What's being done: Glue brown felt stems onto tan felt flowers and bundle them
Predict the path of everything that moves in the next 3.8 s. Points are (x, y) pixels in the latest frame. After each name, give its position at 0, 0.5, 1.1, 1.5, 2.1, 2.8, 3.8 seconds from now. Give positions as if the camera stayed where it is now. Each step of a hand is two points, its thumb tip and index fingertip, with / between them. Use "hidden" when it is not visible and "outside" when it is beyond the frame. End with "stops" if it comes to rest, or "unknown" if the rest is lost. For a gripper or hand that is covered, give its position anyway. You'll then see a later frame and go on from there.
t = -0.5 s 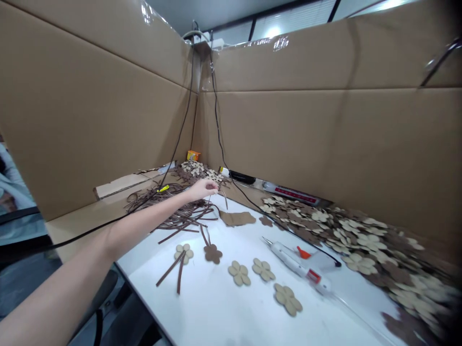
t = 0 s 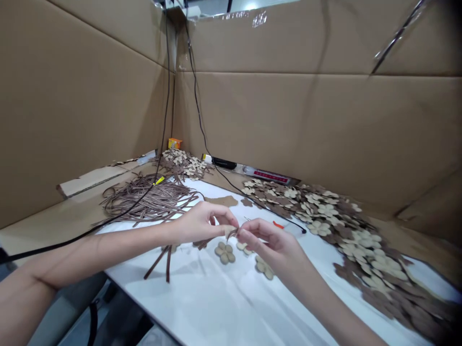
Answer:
brown felt stem strip: (233, 232) (237, 253) (244, 258) (245, 257) (241, 248) (231, 252) (241, 249)
left hand: (236, 230)/(237, 229) (247, 238)/(248, 239) (236, 241)/(247, 243) (231, 241)/(251, 241) (249, 246)/(249, 255) (251, 245)/(246, 254) (247, 234)/(251, 250)
right hand: (241, 229)/(240, 235) (244, 232)/(248, 234) (240, 236)/(246, 244) (241, 237)/(247, 246) (244, 226)/(252, 242) stops

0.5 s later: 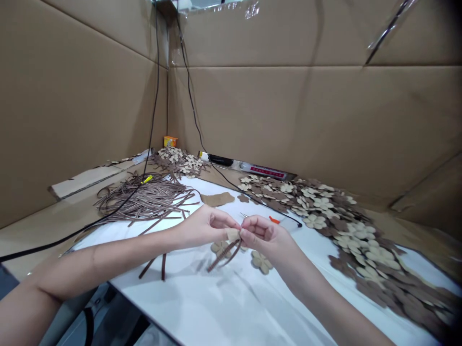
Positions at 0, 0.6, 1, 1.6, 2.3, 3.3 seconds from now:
left hand: (241, 234)/(242, 234) (229, 237)/(241, 238) (224, 237)/(245, 237) (242, 241)/(243, 250) (244, 241)/(240, 249) (240, 230)/(245, 246)
right hand: (237, 228)/(242, 230) (234, 232)/(241, 240) (235, 233)/(241, 242) (237, 221)/(246, 237) (240, 221)/(241, 237) (241, 223)/(245, 238)

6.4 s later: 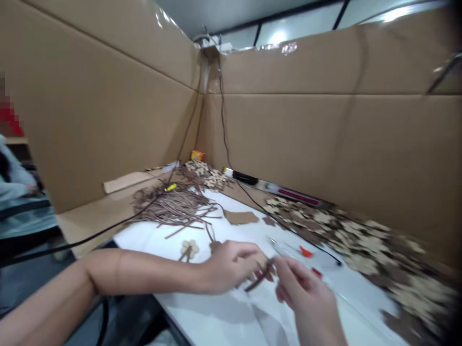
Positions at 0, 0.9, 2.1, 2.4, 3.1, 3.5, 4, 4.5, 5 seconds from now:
tan felt flower: (263, 281) (263, 281) (251, 274) stops
brown felt stem strip: (261, 276) (271, 279) (230, 263) hidden hidden hidden (226, 264) (229, 269) (229, 268)
left hand: (286, 266)/(287, 283) (288, 268)/(278, 274) (255, 266)/(251, 271) (260, 267)/(255, 272) (250, 265)/(245, 270) (247, 266)/(244, 271) (244, 266)/(242, 270) stops

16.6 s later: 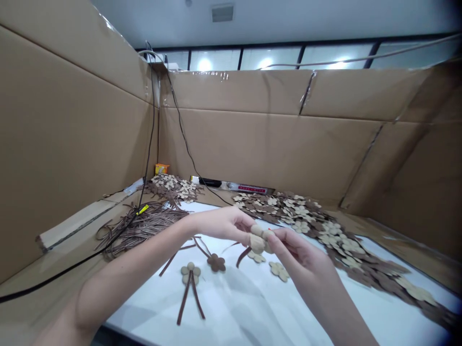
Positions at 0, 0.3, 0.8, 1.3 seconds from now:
tan felt flower: (261, 238) (274, 230) (286, 234) (278, 239)
brown felt stem strip: (243, 256) (259, 249) (279, 265) (286, 285)
left hand: (271, 245)/(264, 249) (279, 233)/(268, 244) (285, 237)/(279, 251) (293, 251)/(280, 246)
right hand: (266, 233)/(266, 249) (279, 234)/(269, 225) (275, 239)/(269, 223) (281, 252)/(281, 230)

